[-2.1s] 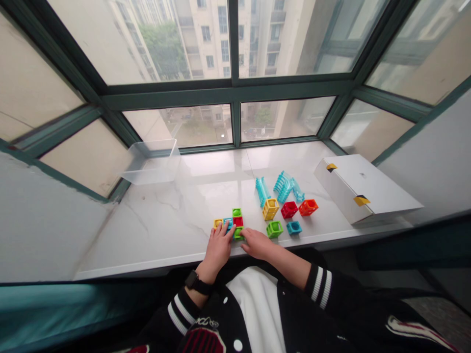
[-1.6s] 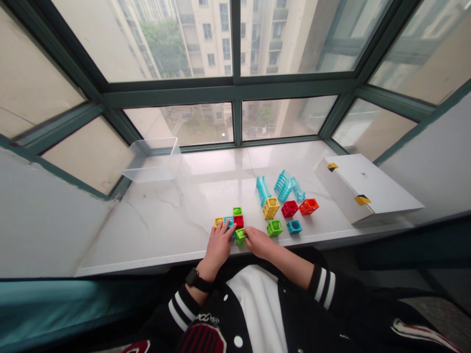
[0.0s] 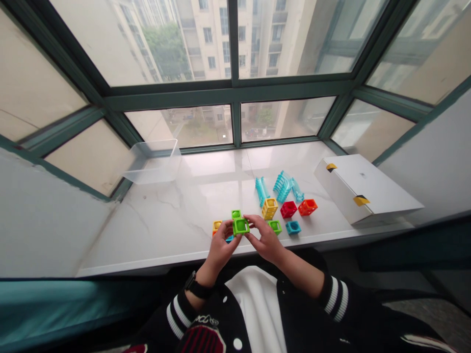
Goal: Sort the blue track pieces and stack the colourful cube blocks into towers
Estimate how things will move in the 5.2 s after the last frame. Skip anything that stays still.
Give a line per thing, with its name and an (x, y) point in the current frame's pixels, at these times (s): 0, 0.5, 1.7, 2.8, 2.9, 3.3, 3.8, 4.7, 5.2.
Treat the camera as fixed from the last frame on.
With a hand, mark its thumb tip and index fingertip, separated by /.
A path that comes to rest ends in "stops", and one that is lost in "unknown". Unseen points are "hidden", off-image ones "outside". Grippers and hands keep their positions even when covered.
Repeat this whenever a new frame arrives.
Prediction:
green cube block: (241, 227) (264, 225) (275, 224) stops
left hand: (241, 234)/(236, 224) (265, 235)/(260, 224) (269, 234)/(269, 222) (271, 233)/(271, 221) (271, 233)/(271, 221) (265, 230)/(264, 222) (216, 229)/(215, 220) (215, 241)/(218, 242) (216, 241)/(220, 243)
right hand: (247, 233)/(243, 217) (267, 234)/(265, 218) (281, 229)/(279, 217) (280, 231)/(277, 219) (279, 231)/(277, 219) (279, 230)/(277, 218) (280, 231)/(280, 214) (232, 249)/(224, 234) (231, 253)/(222, 232)

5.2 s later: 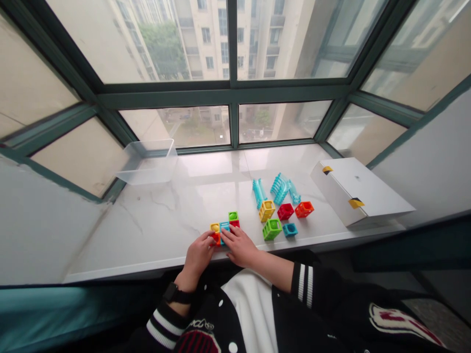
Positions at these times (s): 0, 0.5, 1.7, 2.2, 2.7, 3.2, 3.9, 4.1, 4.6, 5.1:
orange cube block: (216, 238) (216, 240) (204, 231) (223, 227) (227, 228) (244, 223) (318, 212) (321, 209) (313, 202) (309, 203)
left hand: (213, 244)/(216, 246) (213, 244)/(217, 245) (199, 230)/(200, 232) (217, 232)/(216, 232) (226, 237)/(225, 224) (242, 235)/(236, 224) (241, 222)/(240, 213) (239, 222)/(237, 214) stops
right hand: (228, 256)/(219, 234) (229, 256)/(219, 234) (225, 256)/(219, 229) (221, 237)/(227, 224) (231, 230)/(235, 213) (236, 237)/(237, 213) (307, 219)/(315, 206) (312, 215)/(318, 205) (306, 206)/(311, 199) (302, 209)/(306, 199)

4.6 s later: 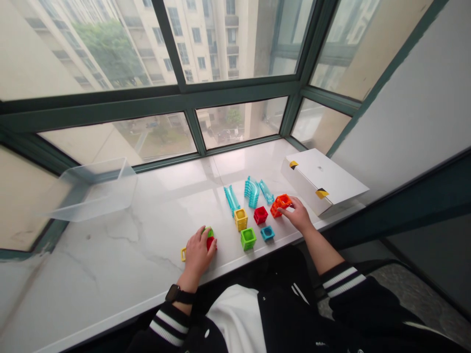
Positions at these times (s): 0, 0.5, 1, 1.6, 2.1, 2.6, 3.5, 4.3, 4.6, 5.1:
yellow cube block: (183, 255) (183, 255) (183, 255) (183, 255) (183, 255) (183, 255) (183, 255) (185, 259) (163, 260) (167, 264)
left hand: (213, 240)/(211, 229) (213, 239)/(211, 229) (213, 239)/(211, 229) (213, 239)/(211, 229) (213, 240)/(211, 229) (214, 240)/(211, 229) (179, 266)/(177, 252) (188, 262)/(185, 253) (168, 260)/(162, 255) (170, 264)/(166, 251)
right hand: (278, 207)/(282, 198) (276, 209)/(279, 198) (276, 209)/(279, 199) (276, 209)/(279, 201) (275, 210)/(280, 199) (298, 224)/(298, 216) (211, 273)/(197, 259) (215, 278)/(198, 256) (215, 278)/(199, 256) (200, 273)/(192, 251)

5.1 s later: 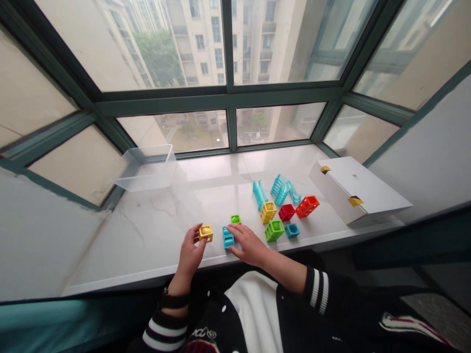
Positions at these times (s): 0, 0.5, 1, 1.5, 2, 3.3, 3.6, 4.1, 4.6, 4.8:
yellow cube block: (205, 233) (226, 233) (230, 232) (246, 226) (278, 203) (271, 202) stops
left hand: (205, 235)/(202, 225) (224, 239)/(220, 221) (231, 237)/(229, 222) (243, 232)/(247, 218) (268, 215)/(262, 199) (267, 212)/(264, 198) (268, 211)/(263, 197) (266, 211)/(262, 196) (222, 210)/(217, 201) (213, 222)/(208, 215)
right hand: (230, 249)/(224, 229) (229, 243)/(228, 227) (234, 241)/(232, 226) (250, 234)/(245, 220) (280, 210)/(278, 196) (273, 209)/(270, 197) (273, 210)/(270, 197) (273, 209)/(269, 197) (273, 210)/(270, 197) (279, 208)/(279, 194)

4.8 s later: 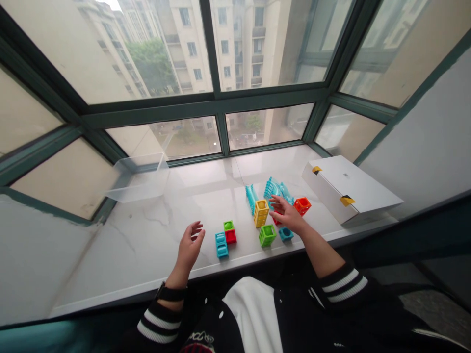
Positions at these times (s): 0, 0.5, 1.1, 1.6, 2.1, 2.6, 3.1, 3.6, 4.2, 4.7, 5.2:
blue cube block: (222, 251) (222, 249) (220, 250) (218, 251) (206, 245) (209, 235) (221, 235) (229, 234) (293, 221) (295, 228) (290, 230)
left hand: (204, 231)/(200, 223) (228, 250)/(221, 235) (226, 252)/(221, 237) (221, 256)/(218, 236) (202, 241)/(203, 235) (202, 233)/(203, 226) (210, 232)/(214, 225) (228, 239)/(223, 224) (258, 234)/(257, 218) (226, 228)/(223, 223) (215, 235)/(213, 231)
right hand: (270, 213)/(271, 198) (251, 234)/(240, 235) (231, 255)/(224, 239) (233, 258)/(224, 239) (234, 260)/(224, 238) (223, 247)/(221, 225) (227, 242)/(225, 228) (232, 242)/(231, 220) (287, 230)/(292, 211) (290, 234)/(295, 220) (286, 237)/(290, 224)

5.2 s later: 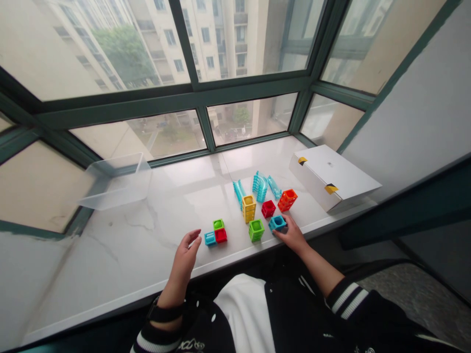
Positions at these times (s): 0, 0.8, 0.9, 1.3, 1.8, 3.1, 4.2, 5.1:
blue cube block: (210, 238) (210, 238) (210, 238) (210, 238) (209, 239) (207, 245) (221, 238) (205, 232)
left hand: (202, 236)/(200, 232) (208, 238)/(207, 233) (208, 238)/(206, 233) (209, 239)/(206, 234) (210, 242)/(209, 232) (208, 251)/(215, 234) (220, 246)/(215, 229) (208, 236)/(203, 225)
right hand: (275, 230)/(278, 217) (273, 230)/(276, 217) (273, 229)/(276, 217) (272, 229)/(277, 216) (274, 232)/(278, 215) (236, 259)/(219, 264) (226, 249)/(223, 227) (220, 252)/(214, 243)

